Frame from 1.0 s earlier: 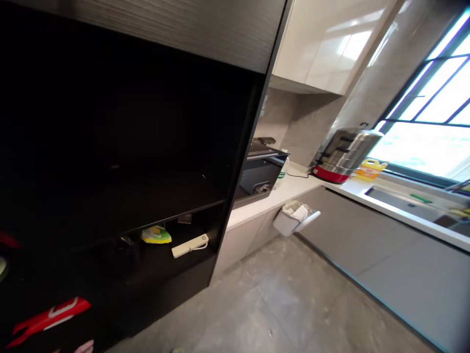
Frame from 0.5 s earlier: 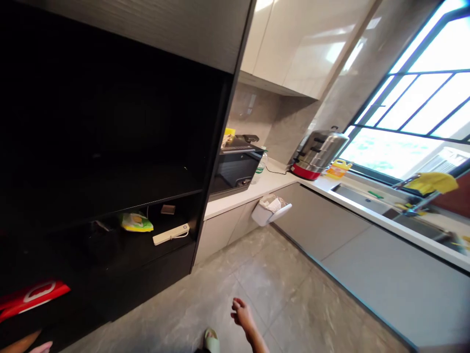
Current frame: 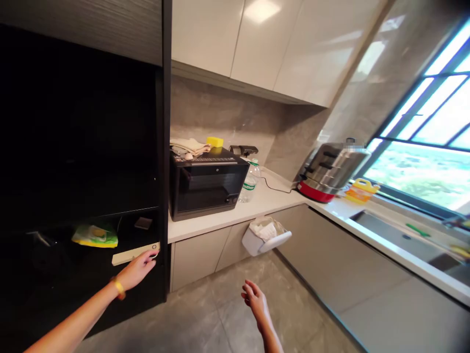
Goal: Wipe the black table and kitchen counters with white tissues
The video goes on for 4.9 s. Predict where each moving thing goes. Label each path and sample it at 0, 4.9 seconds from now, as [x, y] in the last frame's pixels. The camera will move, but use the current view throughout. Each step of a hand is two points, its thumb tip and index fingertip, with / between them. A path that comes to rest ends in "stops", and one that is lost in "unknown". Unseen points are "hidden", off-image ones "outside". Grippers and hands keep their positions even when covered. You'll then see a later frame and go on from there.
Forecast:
left hand: [153, 261]/[157, 253] outside
right hand: [243, 283]/[243, 281] outside

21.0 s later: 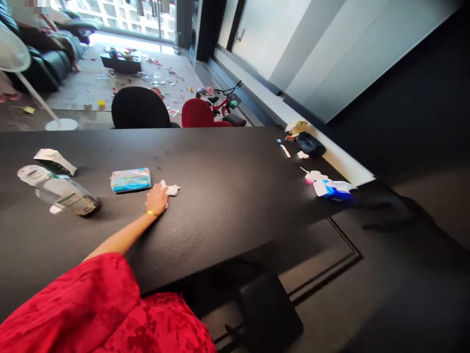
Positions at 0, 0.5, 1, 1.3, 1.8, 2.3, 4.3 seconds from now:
crumpled white tissue: [168, 189] [193, 189] [229, 148] [287, 220] [262, 208] [310, 208] [266, 141]
left hand: [169, 195]/[170, 190] [196, 194]/[193, 191] [233, 150]/[233, 153] [285, 221]/[289, 220] [250, 198]/[249, 192] [236, 192]/[228, 185] [238, 188]/[232, 179]

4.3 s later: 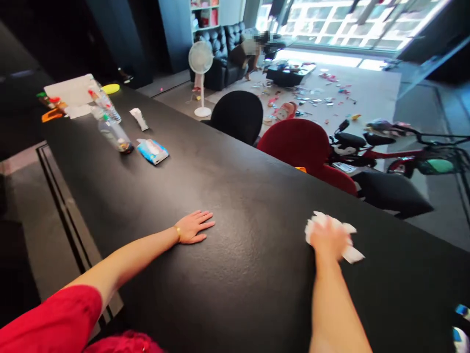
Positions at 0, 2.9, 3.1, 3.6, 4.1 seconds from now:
crumpled white tissue: [332, 236] [95, 106] [83, 106] [95, 106] [100, 99]
right hand: [323, 218]/[306, 220] [88, 105]/[95, 103] [75, 107]/[82, 104] [87, 107]/[94, 105] [93, 99]/[98, 97]

